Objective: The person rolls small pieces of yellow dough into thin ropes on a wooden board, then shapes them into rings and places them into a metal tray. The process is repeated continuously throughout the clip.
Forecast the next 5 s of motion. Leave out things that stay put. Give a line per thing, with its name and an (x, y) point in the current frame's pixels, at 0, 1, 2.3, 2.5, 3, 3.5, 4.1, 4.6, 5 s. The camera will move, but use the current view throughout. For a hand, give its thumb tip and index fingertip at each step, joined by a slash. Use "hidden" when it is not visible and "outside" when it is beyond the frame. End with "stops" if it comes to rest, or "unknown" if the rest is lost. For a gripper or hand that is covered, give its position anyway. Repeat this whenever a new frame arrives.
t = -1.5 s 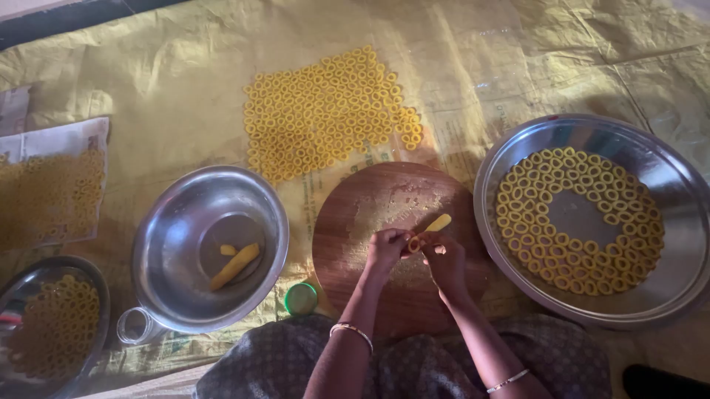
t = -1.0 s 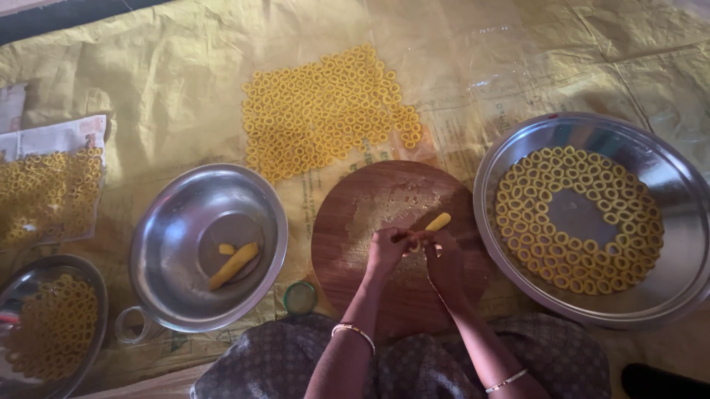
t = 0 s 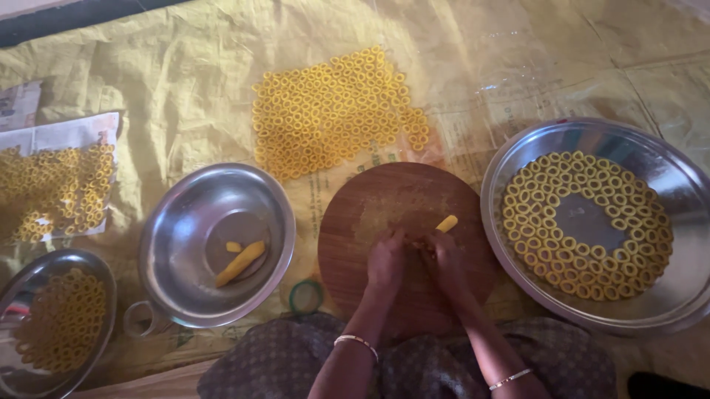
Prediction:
small yellow dough ring: hidden (400, 238) (416, 238) (412, 238) (462, 224) (650, 232) (626, 239) stops
left hand: (398, 242)/(403, 234) (394, 230)/(395, 225) (405, 236)/(409, 229) (404, 238)/(407, 229) (425, 248)/(426, 238) (468, 265)/(467, 270) stops
right hand: (420, 246)/(420, 239) (420, 251)/(416, 242) (427, 234)/(419, 231) (421, 236)/(408, 234) (462, 229)/(466, 223) (642, 232)/(650, 229) (637, 241)/(630, 233) (642, 238)/(634, 231) (641, 246)/(634, 235)

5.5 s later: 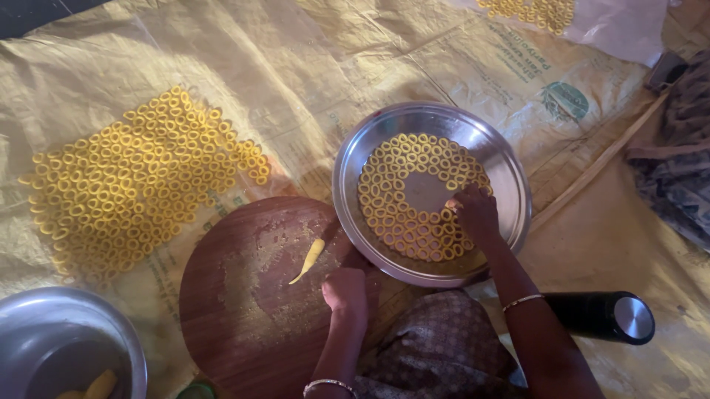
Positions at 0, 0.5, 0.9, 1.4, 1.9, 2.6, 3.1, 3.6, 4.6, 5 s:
left hand: (346, 284)/(345, 286) (346, 286)/(344, 285) (349, 293)/(347, 288) (349, 288)/(349, 288) (348, 287)/(347, 287) (349, 287)/(348, 288) (350, 284)/(349, 287) (350, 281)/(348, 282) (289, 346)/(278, 322) (287, 350)/(273, 329)
right hand: (458, 209)/(451, 206) (463, 207)/(459, 198) (456, 210)/(455, 202) (461, 212)/(453, 204) (468, 204)/(464, 198) (449, 203)/(452, 199) (452, 211)/(453, 204) (413, 223)/(410, 219) (348, 276)/(346, 283) (341, 264)/(345, 283)

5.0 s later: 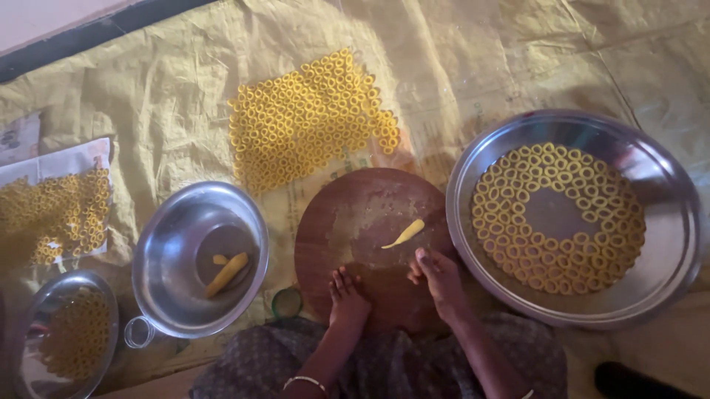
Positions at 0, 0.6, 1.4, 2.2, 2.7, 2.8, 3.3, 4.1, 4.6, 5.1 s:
left hand: (359, 298)/(356, 276) (350, 300)/(346, 277) (346, 304)/(341, 281) (349, 298)/(342, 277) (355, 295)/(346, 272) (355, 293)/(345, 271) (356, 288)/(349, 266) (359, 290)/(360, 271) (351, 318)/(354, 292) (399, 317)/(390, 279)
right hand: (420, 252)/(418, 270) (402, 259)/(400, 264) (395, 262)/(387, 266) (403, 250)/(409, 274) (398, 259)/(394, 263) (396, 258)/(395, 264) (390, 265)/(392, 276) (394, 283)/(394, 291) (401, 309)/(397, 327) (422, 355)/(418, 350)

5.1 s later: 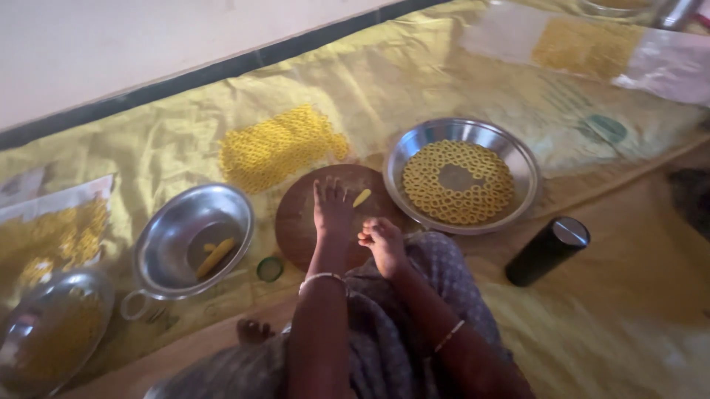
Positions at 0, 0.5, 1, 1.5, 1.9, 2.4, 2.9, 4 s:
left hand: (355, 208)/(348, 186) (325, 238)/(324, 240) (326, 245)/(314, 254) (330, 254)/(324, 263) (325, 265)/(314, 268) (377, 281)/(375, 285) (314, 246)/(303, 239) (314, 207)/(314, 204)
right hand: (372, 227)/(369, 226) (403, 211)/(403, 225) (389, 211)/(386, 225) (389, 220)/(387, 232) (388, 220)/(387, 233) (373, 218)/(373, 216) (361, 213)/(362, 215) (324, 181)/(302, 192)

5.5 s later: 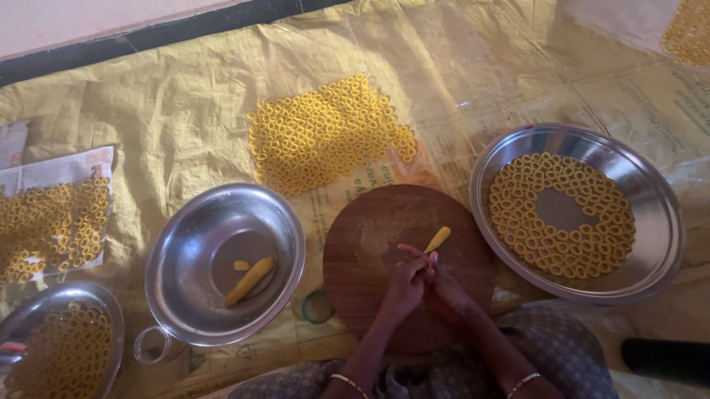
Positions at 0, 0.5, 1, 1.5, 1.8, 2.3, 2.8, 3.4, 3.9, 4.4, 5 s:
left hand: (428, 269)/(426, 275) (435, 274)/(426, 273) (417, 261)/(420, 265) (418, 259)/(424, 264) (426, 261)/(422, 268) (422, 265)/(422, 266) (428, 271)/(417, 271) (410, 257)/(413, 254) (407, 256)/(403, 246) (408, 259)/(403, 247) (402, 266)/(398, 255)
right hand: (439, 252)/(403, 249) (440, 254)/(405, 250) (435, 253)/(402, 252) (426, 255)/(399, 250) (426, 261)/(406, 255) (430, 253)/(406, 251) (424, 257)/(403, 251) (434, 253)/(413, 251) (438, 253)/(431, 235) (441, 251)/(437, 234) (442, 250)/(440, 238)

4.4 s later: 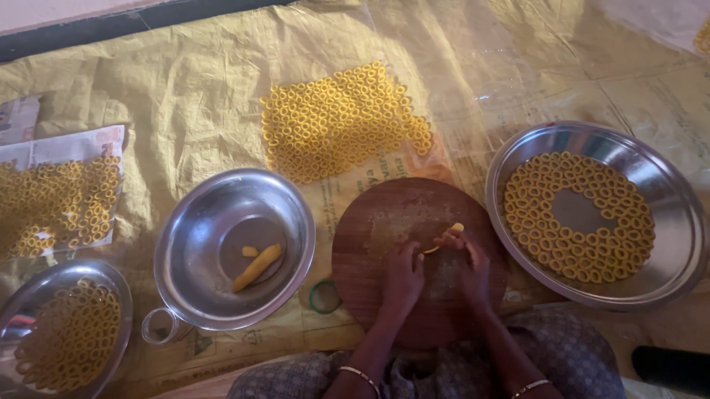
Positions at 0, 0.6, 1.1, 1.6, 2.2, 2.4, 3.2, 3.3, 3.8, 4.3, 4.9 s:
tapered yellow dough rope: (449, 235) (445, 241) (426, 271) (405, 261) (408, 272) (426, 288) (436, 235) (445, 248) (443, 287) (445, 275) (447, 262)
left hand: (421, 254)/(416, 241) (414, 261)/(410, 250) (355, 246)/(355, 233) (358, 230)/(353, 220) (361, 235)/(358, 229) (364, 241)/(361, 235) (366, 249)/(363, 243) (367, 249)/(364, 242) (380, 250)/(376, 242) (376, 250)/(372, 246) (375, 248)/(370, 240)
right hand: (455, 248)/(451, 230) (455, 247)/(454, 234) (443, 293)/(441, 261) (391, 255)/(390, 224) (387, 286)/(385, 253) (418, 326)/(409, 290) (425, 216)/(426, 189) (434, 231)/(436, 204) (446, 311)/(457, 277) (467, 286)/(464, 275) (461, 267)/(456, 254)

